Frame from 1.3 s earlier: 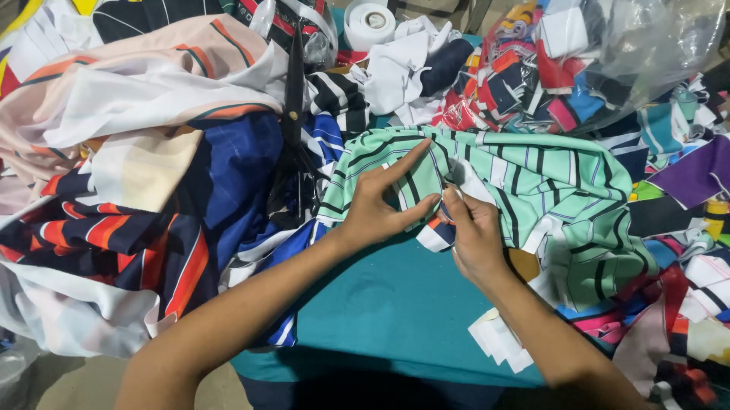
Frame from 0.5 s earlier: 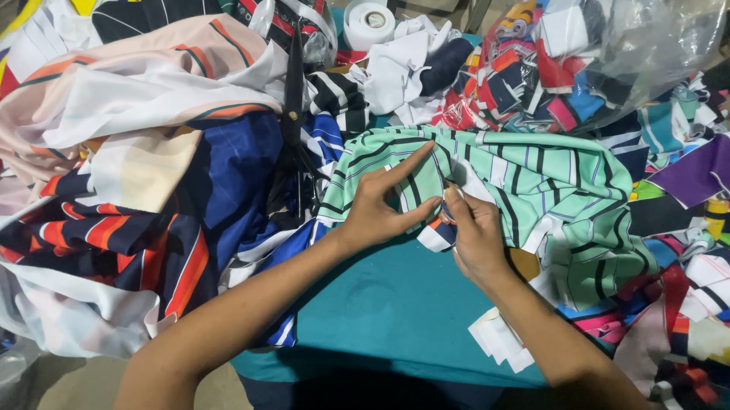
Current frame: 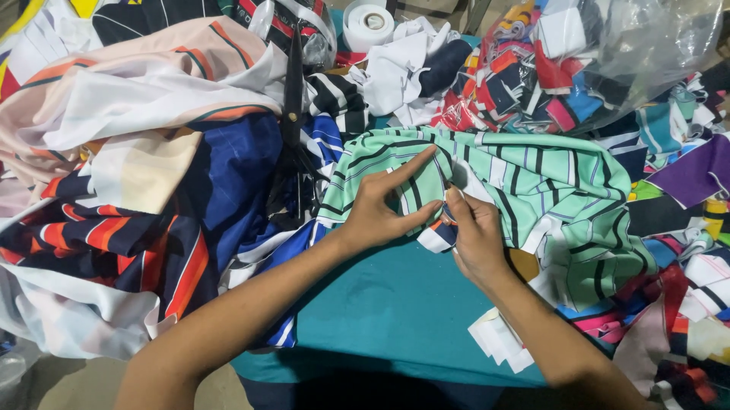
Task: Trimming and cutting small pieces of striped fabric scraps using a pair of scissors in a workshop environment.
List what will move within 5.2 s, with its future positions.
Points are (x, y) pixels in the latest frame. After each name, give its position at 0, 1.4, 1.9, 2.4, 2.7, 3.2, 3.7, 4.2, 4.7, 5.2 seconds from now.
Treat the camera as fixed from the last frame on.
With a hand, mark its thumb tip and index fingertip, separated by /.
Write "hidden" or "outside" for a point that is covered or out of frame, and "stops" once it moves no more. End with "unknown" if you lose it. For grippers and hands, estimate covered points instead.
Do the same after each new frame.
thread snips with navy, orange and white fabric scrap: (447, 212) (449, 211) (450, 212) (441, 201) (452, 202) (464, 198) (507, 194) (499, 189) (489, 191) (462, 190)
left hand: (438, 208)/(435, 147) (439, 214)/(439, 154) (440, 216)/(442, 154) (423, 178)/(422, 133) (419, 173)/(403, 116) (419, 167)/(396, 112) (386, 186)/(407, 132) (348, 135)/(365, 87) (425, 178)/(414, 197) (397, 150)/(396, 174)
right hand: (451, 191)/(447, 224) (455, 188)/(452, 225) (455, 188)/(455, 226) (448, 187)/(428, 203) (453, 197)/(437, 186) (437, 189)/(447, 212) (492, 180)/(488, 196) (479, 180)/(480, 193) (468, 178)/(469, 199) (433, 186)/(446, 190)

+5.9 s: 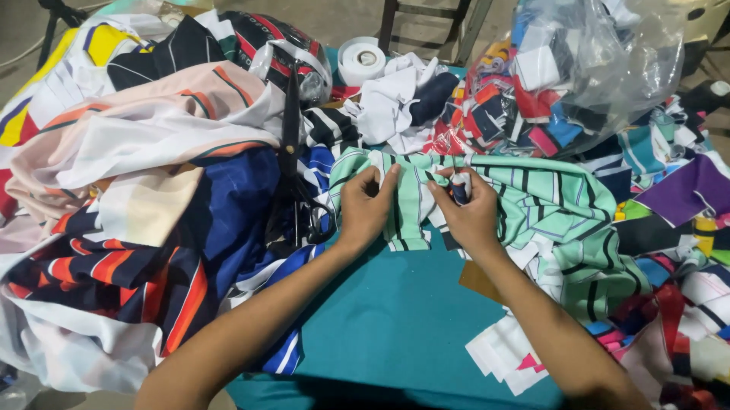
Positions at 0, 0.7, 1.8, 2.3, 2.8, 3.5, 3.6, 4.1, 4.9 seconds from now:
thread snips with navy, orange and white fabric scrap: (459, 190) (459, 197) (459, 200) (463, 200) (439, 211) stops
left hand: (392, 167)/(385, 196) (414, 190)/(423, 168) (427, 202)/(434, 184) (414, 192)/(424, 173) (406, 184)/(409, 156) (418, 198)/(420, 154) (420, 198)/(420, 154) (417, 199)/(416, 151) (412, 196)/(403, 149)
right hand: (431, 187)/(439, 181) (435, 191)/(441, 187) (437, 194)/(436, 189) (438, 190)/(444, 179) (427, 206)/(422, 193) (430, 206)/(425, 194) (429, 206)/(425, 194) (427, 211)/(425, 198) (436, 207)/(429, 208)

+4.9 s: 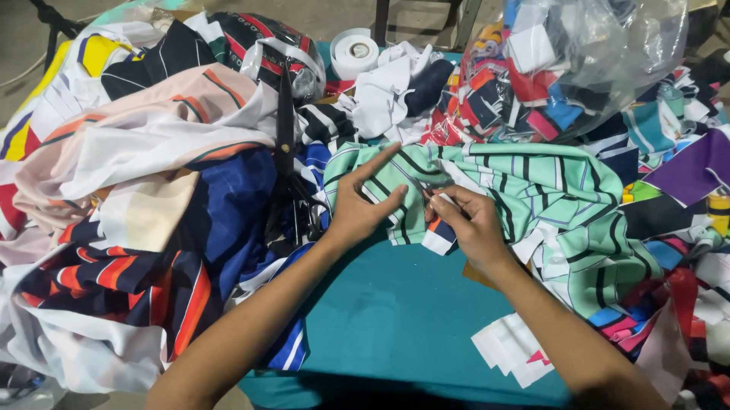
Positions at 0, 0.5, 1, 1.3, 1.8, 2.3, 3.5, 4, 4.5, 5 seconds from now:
left hand: (406, 188)/(395, 140) (412, 200)/(408, 149) (416, 201)/(413, 148) (415, 200)/(412, 146) (416, 199)/(411, 144) (416, 203)/(414, 147) (421, 209)/(419, 153) (422, 214)/(423, 157) (422, 216)/(425, 158) (418, 205)/(417, 150)

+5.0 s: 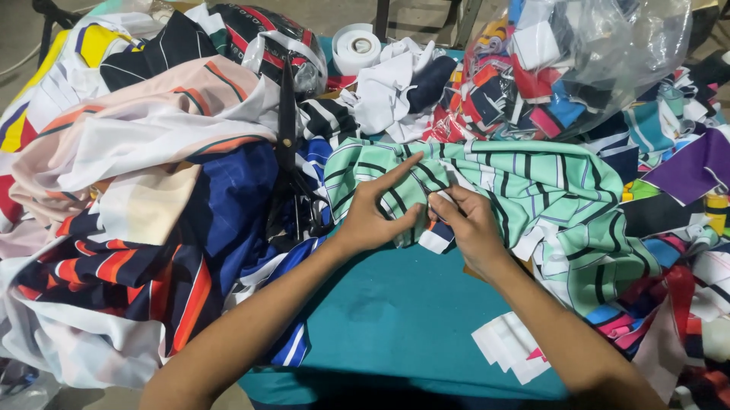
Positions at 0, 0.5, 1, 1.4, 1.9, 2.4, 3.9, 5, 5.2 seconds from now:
thread snips with navy, orange and white fabric scrap: (439, 207) (450, 205) (467, 194) (458, 199) (460, 197) (439, 205) stops
left hand: (420, 204)/(420, 148) (410, 180)/(388, 130) (414, 187)/(414, 155) (419, 193)/(421, 166) (407, 175)/(406, 147) (406, 179)/(397, 138) (418, 197)/(411, 146) stops
right hand: (431, 194)/(428, 207) (440, 193)/(434, 180) (448, 184)/(446, 191) (438, 193)/(439, 199) (439, 193)/(443, 194) (431, 196)/(422, 195) stops

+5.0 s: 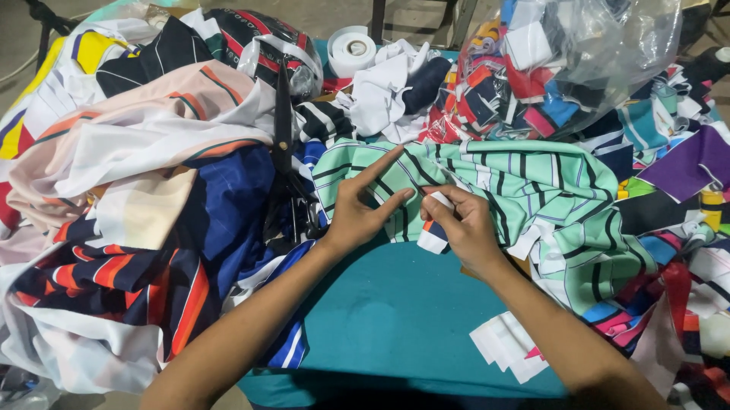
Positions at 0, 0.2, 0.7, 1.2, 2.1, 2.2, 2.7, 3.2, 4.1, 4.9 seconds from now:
left hand: (415, 200)/(407, 148) (415, 202)/(407, 147) (415, 204)/(407, 150) (418, 205)/(408, 149) (421, 207)/(412, 151) (421, 208)/(412, 151) (422, 209)/(414, 151) (423, 210)/(415, 150) (425, 213)/(417, 152) (425, 217)/(419, 153)

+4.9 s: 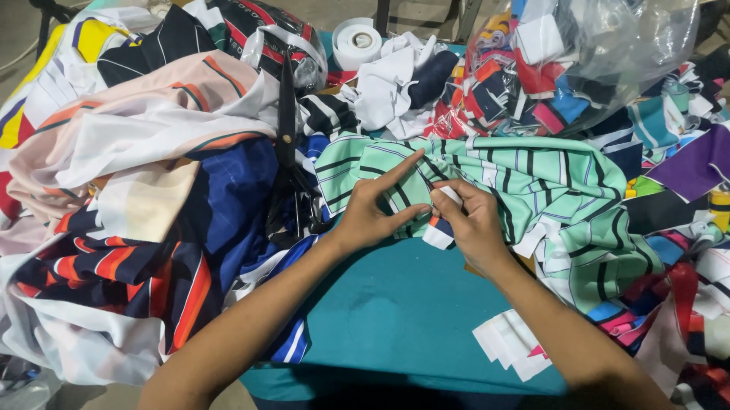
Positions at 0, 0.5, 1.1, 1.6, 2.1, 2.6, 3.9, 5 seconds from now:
left hand: (431, 213)/(427, 148) (409, 180)/(405, 137) (410, 178)/(405, 149) (414, 184)/(401, 136) (420, 196)/(411, 139) (422, 199)/(411, 140) (422, 198)/(408, 141) (427, 209)/(416, 149)
right hand: (434, 192)/(430, 191) (430, 199)/(425, 186) (419, 202)/(420, 188) (429, 196)/(419, 189) (431, 198)/(423, 192) (432, 195)/(424, 190) (431, 198)/(426, 188) (432, 192)/(428, 181)

